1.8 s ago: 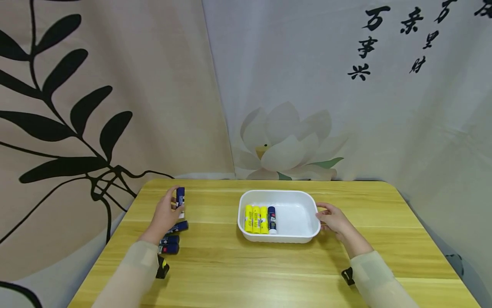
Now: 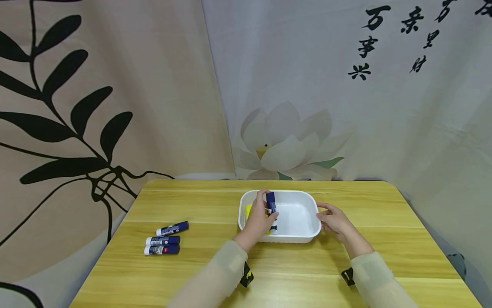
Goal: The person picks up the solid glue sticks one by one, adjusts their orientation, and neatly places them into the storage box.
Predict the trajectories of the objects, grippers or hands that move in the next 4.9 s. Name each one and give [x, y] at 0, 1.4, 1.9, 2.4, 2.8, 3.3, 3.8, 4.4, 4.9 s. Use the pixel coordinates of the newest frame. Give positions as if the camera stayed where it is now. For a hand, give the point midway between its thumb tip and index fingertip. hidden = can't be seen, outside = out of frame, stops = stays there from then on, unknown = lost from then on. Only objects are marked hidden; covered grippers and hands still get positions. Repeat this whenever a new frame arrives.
navy glue stick with white base: [271, 206] [282, 219] stops
navy glue stick with white base: [173, 228] [173, 228] [173, 228] [173, 228] [173, 228] [175, 228] [177, 220] [187, 207] [210, 204]
left hand: [269, 202] [280, 215] [262, 200] [212, 203] [184, 213] [175, 223] [178, 214] [188, 202] [207, 195]

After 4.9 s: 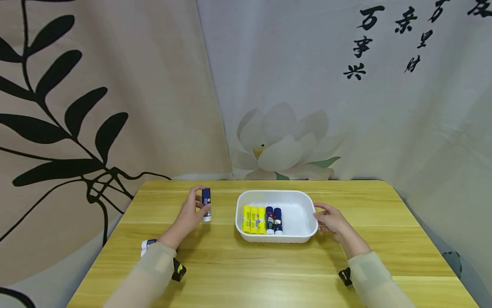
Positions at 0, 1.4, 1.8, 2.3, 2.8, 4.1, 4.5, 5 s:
navy glue stick with white base: [206, 204] [274, 205] [285, 213] [288, 218] [287, 219] stops
navy glue stick with white base: [151, 243] [151, 243] [151, 243] [151, 243] [151, 243] [151, 243] [151, 243] [164, 242]
left hand: [203, 196] [271, 197] [283, 205] [287, 211] [285, 215] [222, 207] [193, 220] [165, 234]

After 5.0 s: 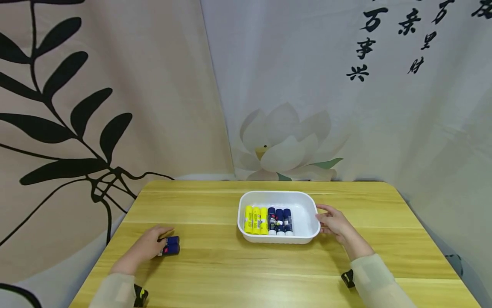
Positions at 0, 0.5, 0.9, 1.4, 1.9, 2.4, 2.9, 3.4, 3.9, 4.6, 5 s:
navy glue stick with white base: [168, 240] [166, 240] [169, 235] [167, 223] [184, 204] [211, 204] [238, 197] [266, 201] [289, 210] [299, 218] [298, 221]
left hand: [168, 234] [167, 236] [169, 229] [168, 216] [183, 198] [208, 193] [236, 188] [263, 192] [287, 203] [296, 210] [294, 215]

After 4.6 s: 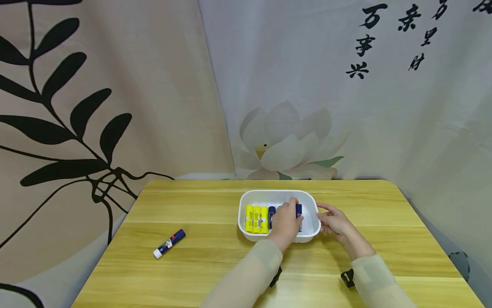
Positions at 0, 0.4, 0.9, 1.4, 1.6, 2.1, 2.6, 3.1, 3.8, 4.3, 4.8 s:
navy glue stick with white base: [169, 244] [169, 244] [169, 244] [169, 244] [169, 244] [169, 244] [169, 244] [170, 242] [178, 220] [194, 219] [213, 209]
left hand: [296, 209] [294, 214] [294, 221] [282, 207] [266, 202] [211, 206] [176, 230] [165, 245] [174, 223] [187, 214] [209, 204]

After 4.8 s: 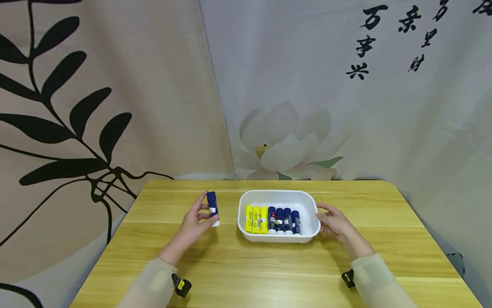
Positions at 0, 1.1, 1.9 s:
navy glue stick with white base: [213, 209] [276, 206] [305, 216]
left hand: [209, 204] [273, 199] [303, 212]

